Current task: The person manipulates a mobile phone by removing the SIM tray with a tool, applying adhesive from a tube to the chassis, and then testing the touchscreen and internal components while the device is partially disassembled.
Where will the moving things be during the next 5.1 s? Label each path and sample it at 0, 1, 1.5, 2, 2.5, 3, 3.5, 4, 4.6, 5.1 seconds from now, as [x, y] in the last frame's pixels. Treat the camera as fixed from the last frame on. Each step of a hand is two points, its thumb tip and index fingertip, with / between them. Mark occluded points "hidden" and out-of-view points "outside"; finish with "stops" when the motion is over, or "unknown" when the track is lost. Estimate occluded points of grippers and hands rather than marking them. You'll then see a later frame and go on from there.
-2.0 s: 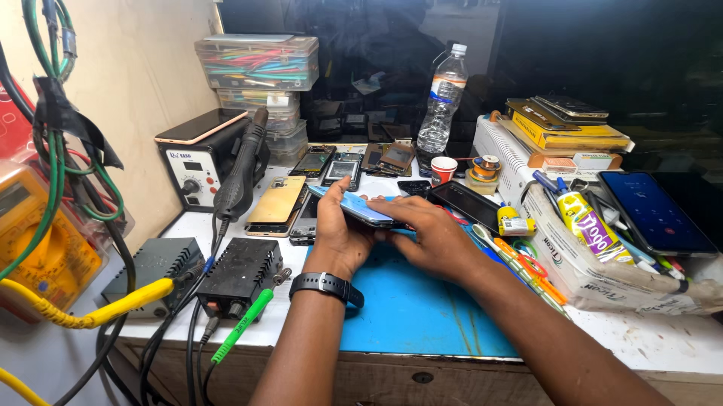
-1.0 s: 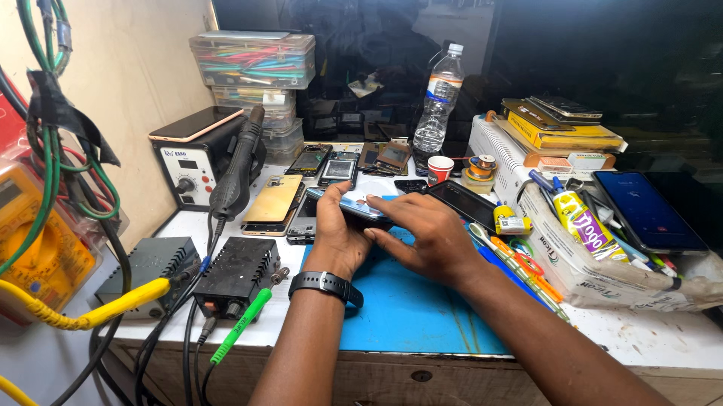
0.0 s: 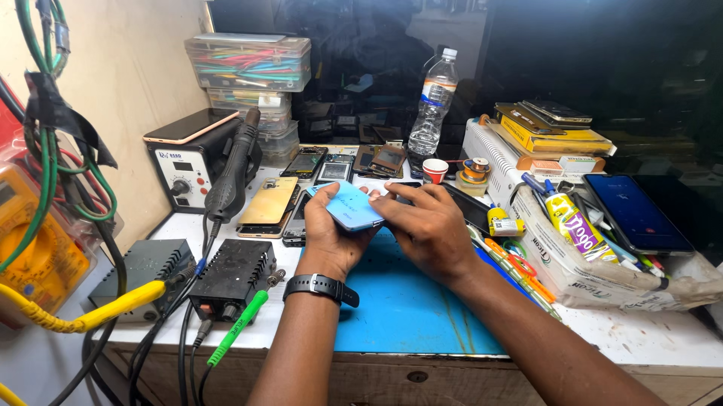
light blue smartphone: [348, 206] [396, 232] [403, 242] [408, 269] [372, 202] [365, 192] [370, 188] [386, 190] [392, 201] [393, 197]
left hand: [334, 187]/[360, 184] [417, 218]/[423, 212] [425, 228]/[435, 224] [429, 252]/[443, 249] [350, 180]/[377, 178] [346, 171]/[355, 170] [371, 175]/[355, 167] [394, 193]/[382, 159] [406, 210]/[389, 166] [400, 203]/[369, 153]
right hand: [390, 223]/[373, 203] [435, 175]/[437, 209] [441, 173]/[427, 205] [423, 202]/[420, 220] [398, 214]/[400, 192] [397, 213]/[396, 191] [398, 209]/[398, 190] [409, 198]/[399, 191] [416, 198]/[404, 194] [412, 197]/[407, 191]

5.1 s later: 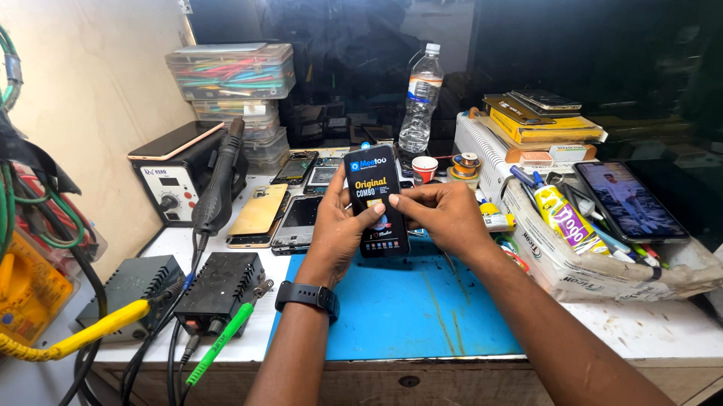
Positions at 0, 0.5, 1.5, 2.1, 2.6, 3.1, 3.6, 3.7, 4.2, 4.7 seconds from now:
light blue smartphone: [376, 202] [383, 206] [389, 216] [350, 191] [342, 189] [339, 192] [349, 194] [350, 194] [355, 196] [356, 196]
left hand: [383, 207]/[350, 158] [390, 215]/[354, 158] [390, 210]/[380, 171] [348, 189]/[330, 166] [333, 184]/[324, 166] [320, 171]/[339, 169] [321, 173]/[350, 186] stops
right hand: [395, 201]/[391, 195] [396, 196]/[390, 192] [397, 197]/[399, 169] [377, 217]/[375, 205] [371, 219]/[382, 227] [365, 233]/[382, 224] [375, 217]/[379, 198] [375, 217]/[381, 195] [384, 205]/[375, 193] [385, 205]/[379, 191]

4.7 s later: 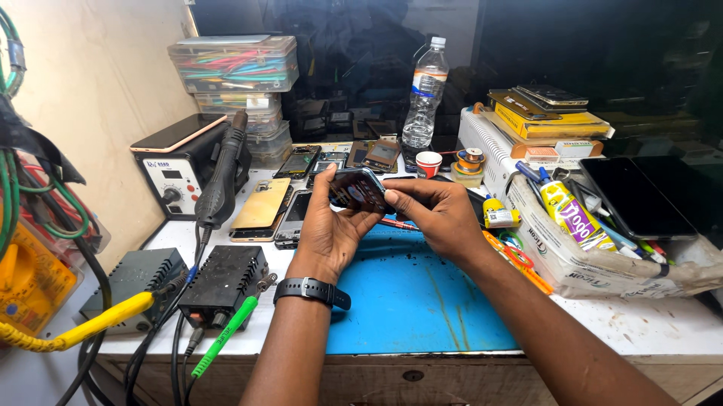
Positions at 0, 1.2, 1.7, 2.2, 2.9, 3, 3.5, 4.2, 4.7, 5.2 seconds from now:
light blue smartphone: [360, 189] [367, 190] [369, 192] [374, 187] [391, 198] [386, 204] [384, 200] [377, 200] [375, 196] [385, 195]
left hand: [329, 167]/[356, 179] [339, 166]/[368, 180] [342, 168]/[362, 174] [338, 164]/[377, 173] [349, 157]/[375, 165] [358, 159]/[379, 180] [382, 179]/[379, 192] [374, 180]/[368, 192] [361, 177]/[364, 189] [358, 178]/[377, 190]
right hand: [390, 198]/[384, 184] [396, 190]/[399, 182] [398, 189]/[401, 178] [385, 202]/[397, 171] [403, 189]/[411, 176] [394, 200]/[399, 183] [390, 211]/[393, 185] [395, 199]/[403, 182] [392, 198]/[402, 181] [383, 205]/[391, 179]

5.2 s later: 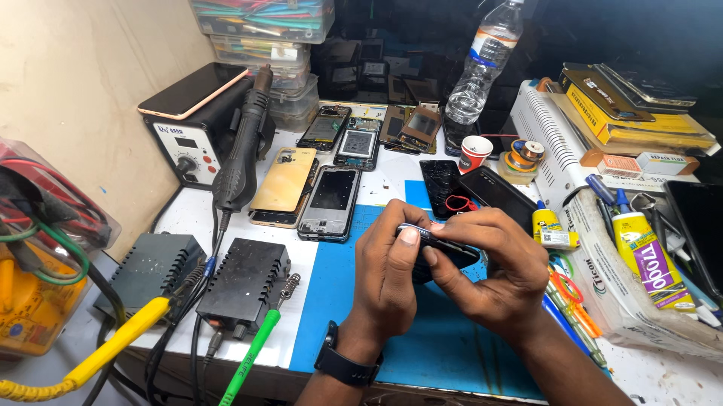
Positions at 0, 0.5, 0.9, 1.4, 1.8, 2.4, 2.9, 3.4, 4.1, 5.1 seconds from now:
light blue smartphone: [435, 248] [421, 244] [421, 240] [434, 240] [422, 239] [425, 247] [436, 245] stops
metal tweezers: [489, 258] [489, 258] [489, 258] [489, 258] [489, 258] [502, 246] [536, 217] [538, 227] [532, 235] [527, 241]
left hand: [407, 229]/[425, 235] [399, 224]/[420, 231] [405, 220]/[418, 214] [427, 234]/[427, 217] [405, 219]/[408, 203] [407, 227]/[409, 209] [415, 231]/[414, 213] [417, 233]/[418, 216] [412, 231]/[417, 214] [412, 229]/[422, 219]
right hand: [429, 254]/[444, 229] [423, 245]/[439, 226] [425, 239]/[439, 221] [435, 244]/[453, 221] [524, 186]/[500, 178] [496, 252]/[504, 230] [500, 224]/[534, 205] [497, 230]/[535, 213] [484, 241]/[528, 219] [482, 240]/[528, 221]

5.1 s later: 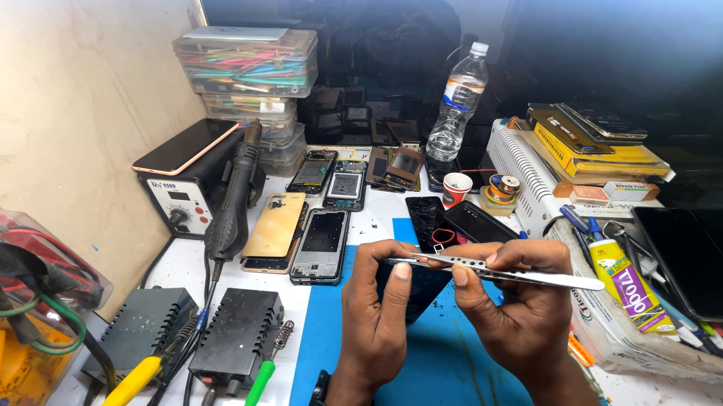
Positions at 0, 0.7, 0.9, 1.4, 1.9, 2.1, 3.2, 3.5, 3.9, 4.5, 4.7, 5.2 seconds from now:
metal tweezers: [506, 273] [506, 230] [511, 235] [500, 266] [517, 251] [508, 254] [518, 264] [516, 266] [528, 264] [556, 245] [538, 271] [520, 291]
left hand: [400, 266]/[409, 256] [403, 270]/[410, 258] [380, 264]/[389, 253] [391, 258]/[388, 250] [399, 258]/[399, 247] [394, 255]/[396, 243] [397, 255]/[399, 245] [411, 267]/[398, 244] [451, 291]/[417, 249] [401, 251]/[395, 242] [405, 249]/[399, 243] [408, 251]/[413, 247]
right hand: [466, 274]/[505, 254] [446, 268]/[484, 262] [448, 266]/[489, 264] [440, 268]/[471, 294] [464, 271]/[475, 279] [462, 282]/[470, 285] [456, 284]/[472, 286] [454, 285]/[470, 288] [468, 279]/[481, 283] [543, 255]/[511, 256] [495, 259]/[501, 248] [467, 273]/[492, 261]

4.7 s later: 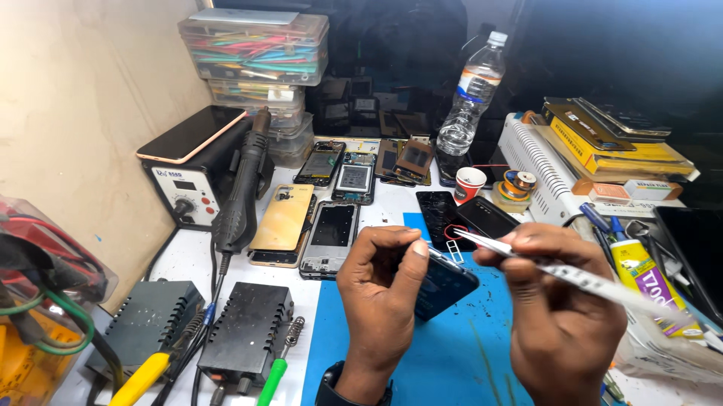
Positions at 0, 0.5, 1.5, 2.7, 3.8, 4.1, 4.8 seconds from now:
light blue smartphone: [441, 282] [440, 281] [438, 282] [433, 284] [435, 267] [403, 276] [389, 272]
metal tweezers: [565, 274] [542, 293] [540, 293] [659, 284] [571, 335] [470, 333] [467, 295]
left hand: [421, 247]/[414, 240] [424, 249]/[429, 245] [420, 252]/[429, 245] [418, 255]/[427, 248] [325, 232]/[382, 240] [323, 232]/[404, 218] [323, 234]/[400, 225]
right hand: [520, 261]/[525, 249] [486, 274]/[513, 262] [473, 273]/[498, 260] [616, 278]/[578, 286] [469, 300]/[521, 325] [440, 336]/[477, 334] [467, 303]/[469, 286]

